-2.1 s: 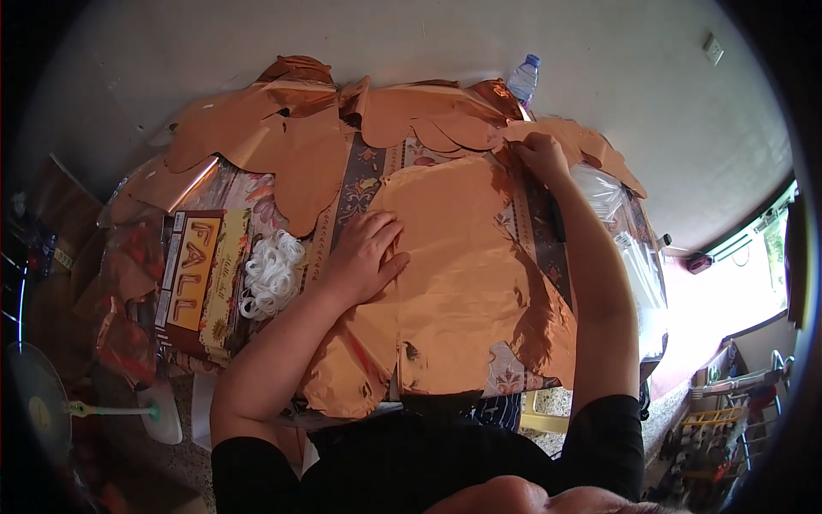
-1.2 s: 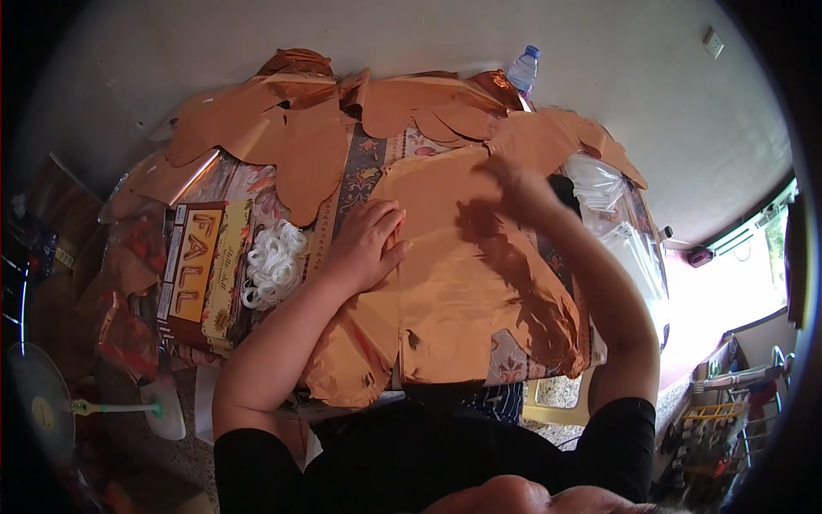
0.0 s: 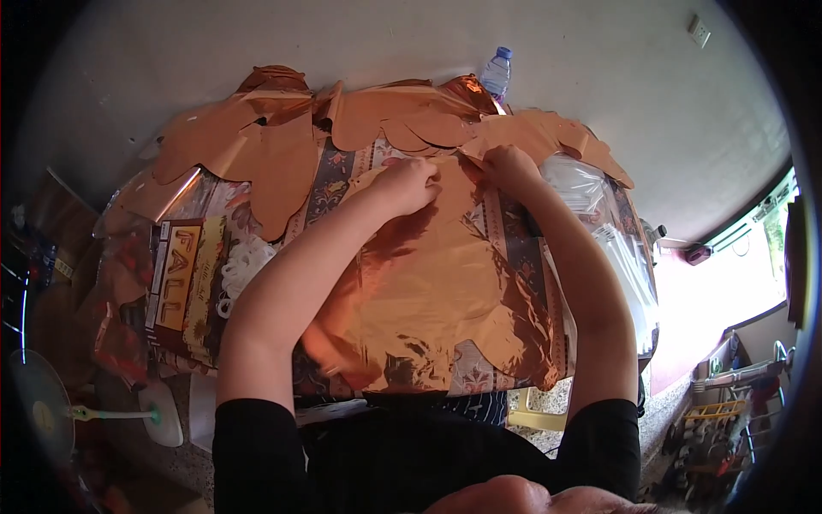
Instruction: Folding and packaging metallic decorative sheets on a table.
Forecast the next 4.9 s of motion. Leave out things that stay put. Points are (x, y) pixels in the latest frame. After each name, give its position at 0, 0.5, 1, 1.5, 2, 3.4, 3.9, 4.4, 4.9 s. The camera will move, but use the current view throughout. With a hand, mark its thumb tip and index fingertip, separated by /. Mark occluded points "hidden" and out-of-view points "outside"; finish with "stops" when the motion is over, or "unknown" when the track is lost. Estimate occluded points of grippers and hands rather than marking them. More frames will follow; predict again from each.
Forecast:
large layered copper foil sheet: (424, 285) (424, 285) (424, 285) (424, 285) (424, 285) (386, 288) (367, 303) (369, 320) (369, 320)
L-shaped copper foil sheet: (537, 134) (540, 132) (543, 132) (532, 139) (676, 132) (421, 253) (394, 281) (394, 312) (362, 310)
left hand: (438, 192)/(434, 180) (469, 164)/(468, 151) (465, 173)/(468, 164) (467, 177)/(471, 168) (470, 135)/(468, 132) (339, 294)/(353, 280) (305, 313)/(311, 313) (373, 299)/(376, 270) (372, 298)/(376, 270)
right hand: (481, 171)/(489, 167) (488, 164)/(498, 167) (494, 151)/(501, 155) (544, 141)/(544, 135) (727, 160)/(726, 151) (479, 338)/(466, 326) (478, 368)/(464, 357) (459, 412)/(448, 400) (418, 292)/(409, 259)

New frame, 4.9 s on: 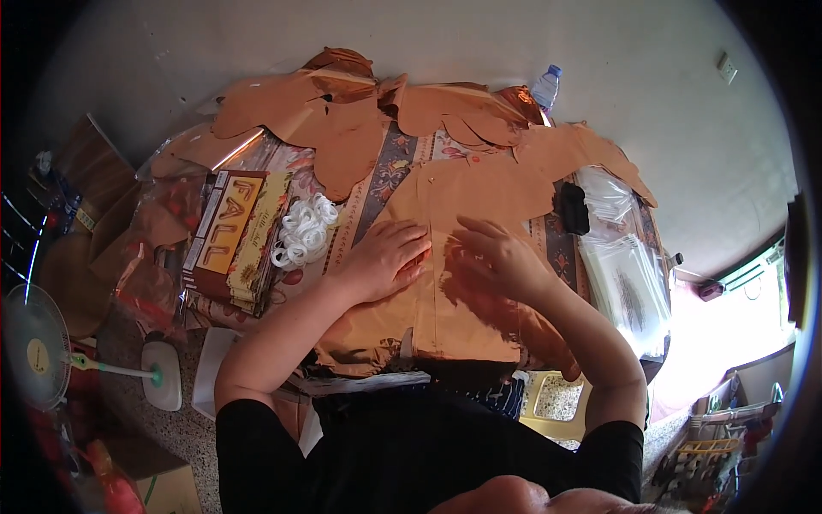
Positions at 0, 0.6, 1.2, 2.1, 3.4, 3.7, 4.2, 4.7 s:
left hand: (420, 269)/(427, 244) (417, 270)/(421, 243) (402, 278)/(407, 251) (403, 282)/(406, 250) (411, 197)/(413, 189) stops
right hand: (466, 267)/(460, 236) (433, 239)/(436, 198) (423, 236)/(430, 194) (415, 237)/(425, 195) (412, 242)/(424, 198) unknown

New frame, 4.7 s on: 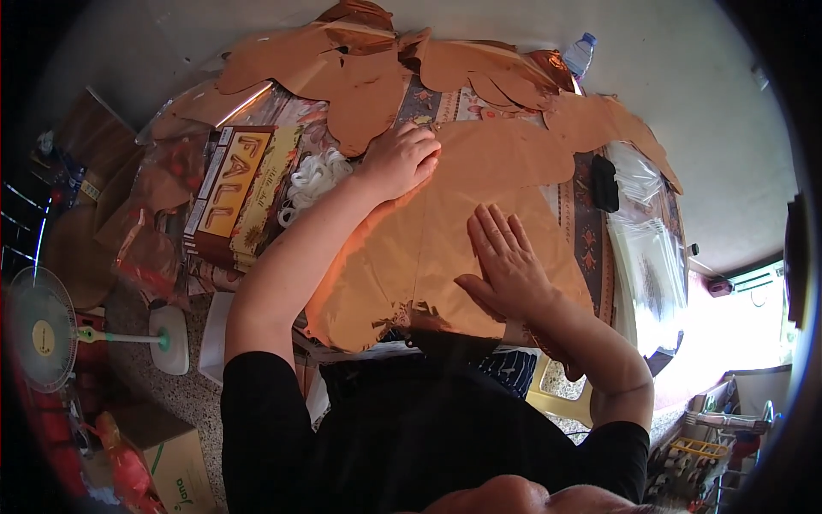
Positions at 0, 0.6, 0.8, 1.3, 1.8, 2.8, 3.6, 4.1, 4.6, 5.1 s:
large layered copper foil sheet: (429, 242) (429, 242) (429, 242) (429, 242) (498, 236) (459, 237) (454, 243) (451, 246) (449, 239) (451, 239)
left hand: (434, 160)/(434, 149) (466, 158)/(464, 155) (499, 179)/(496, 173) (497, 184)/(500, 168) (499, 183)/(503, 168) (497, 182)/(502, 165) (492, 178)/(486, 175) (490, 171)/(488, 166) (484, 142)/(496, 138) (490, 157)/(499, 151)

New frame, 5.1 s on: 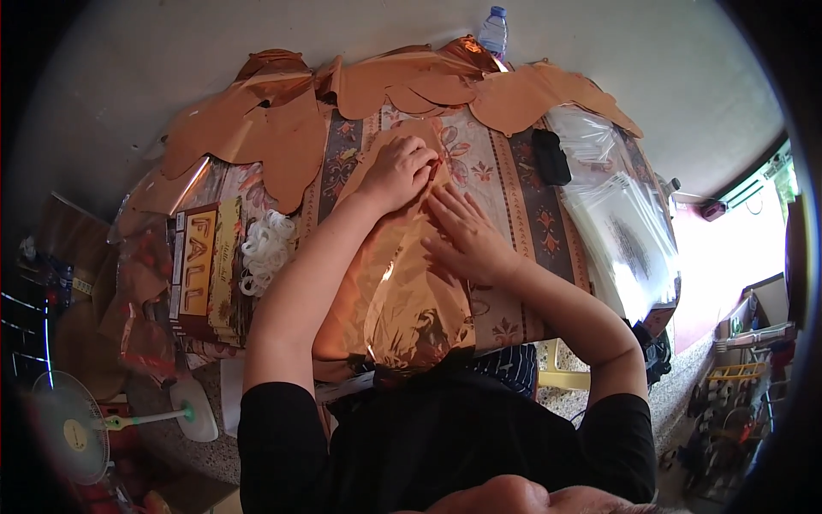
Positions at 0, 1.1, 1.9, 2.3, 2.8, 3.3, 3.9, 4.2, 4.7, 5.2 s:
large layered copper foil sheet: (405, 261) (386, 263) (407, 249) (408, 258) stops
left hand: (426, 166)/(433, 158) (296, 365)/(288, 377) (454, 375)/(447, 366) (369, 290)/(362, 268) (401, 309)/(391, 251) (382, 249)/(377, 218) (380, 221)/(372, 182) (382, 221)/(372, 179) (396, 304)/(392, 263) (399, 333)/(391, 266)

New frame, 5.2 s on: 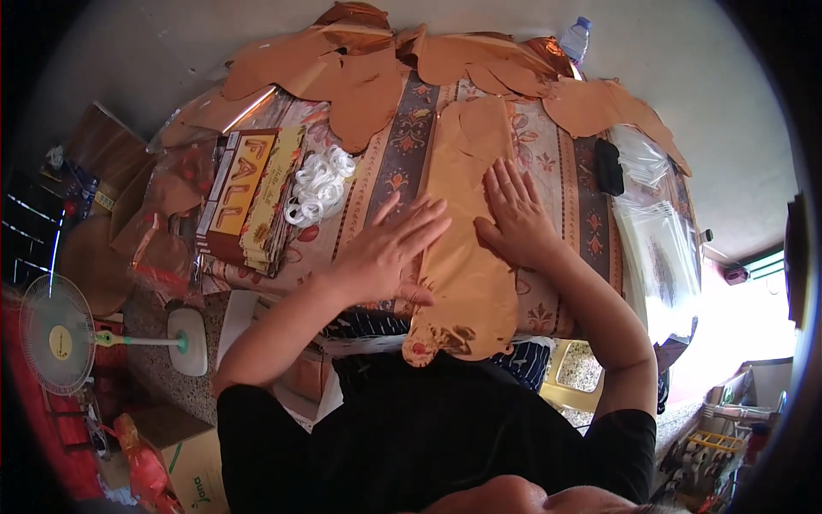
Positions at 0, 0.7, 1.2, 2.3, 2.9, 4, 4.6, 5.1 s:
large layered copper foil sheet: (467, 227) (462, 241) (465, 238) (477, 224) (471, 176) stops
left hand: (434, 298)/(443, 229) (414, 289)/(431, 276) (421, 272)/(439, 259) (426, 234)/(435, 230) (431, 191)/(433, 183) (433, 215)/(431, 163) (426, 218)/(434, 167) (428, 222)/(435, 171)
right hand: (480, 219)/(493, 169) (475, 242)/(488, 188) unknown

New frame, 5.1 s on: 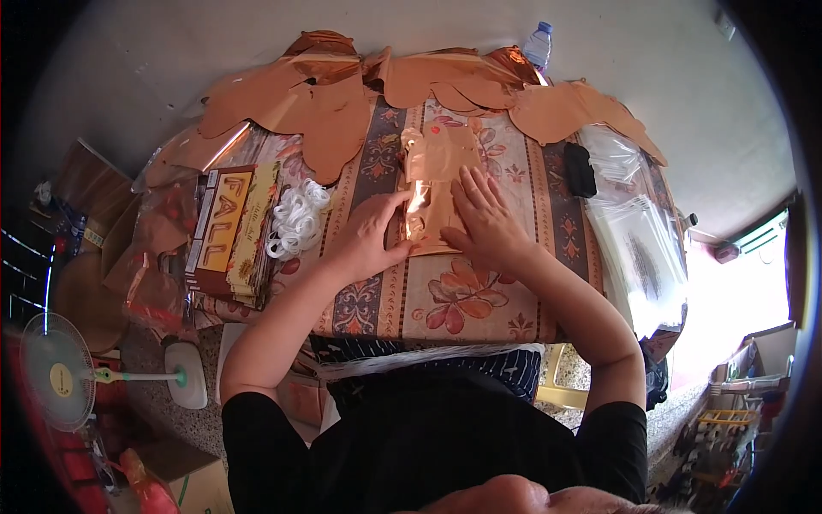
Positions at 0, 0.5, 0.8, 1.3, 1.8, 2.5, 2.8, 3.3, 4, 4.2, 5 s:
left hand: (406, 243)/(407, 193) (402, 237)/(403, 191) (395, 238)/(390, 232) (408, 224)/(402, 222) (414, 225)/(405, 231) (409, 228)/(399, 230) (411, 235)/(400, 220) (412, 253)/(394, 200) (391, 243)/(400, 228) (397, 237)/(397, 220) (412, 252)/(401, 188)

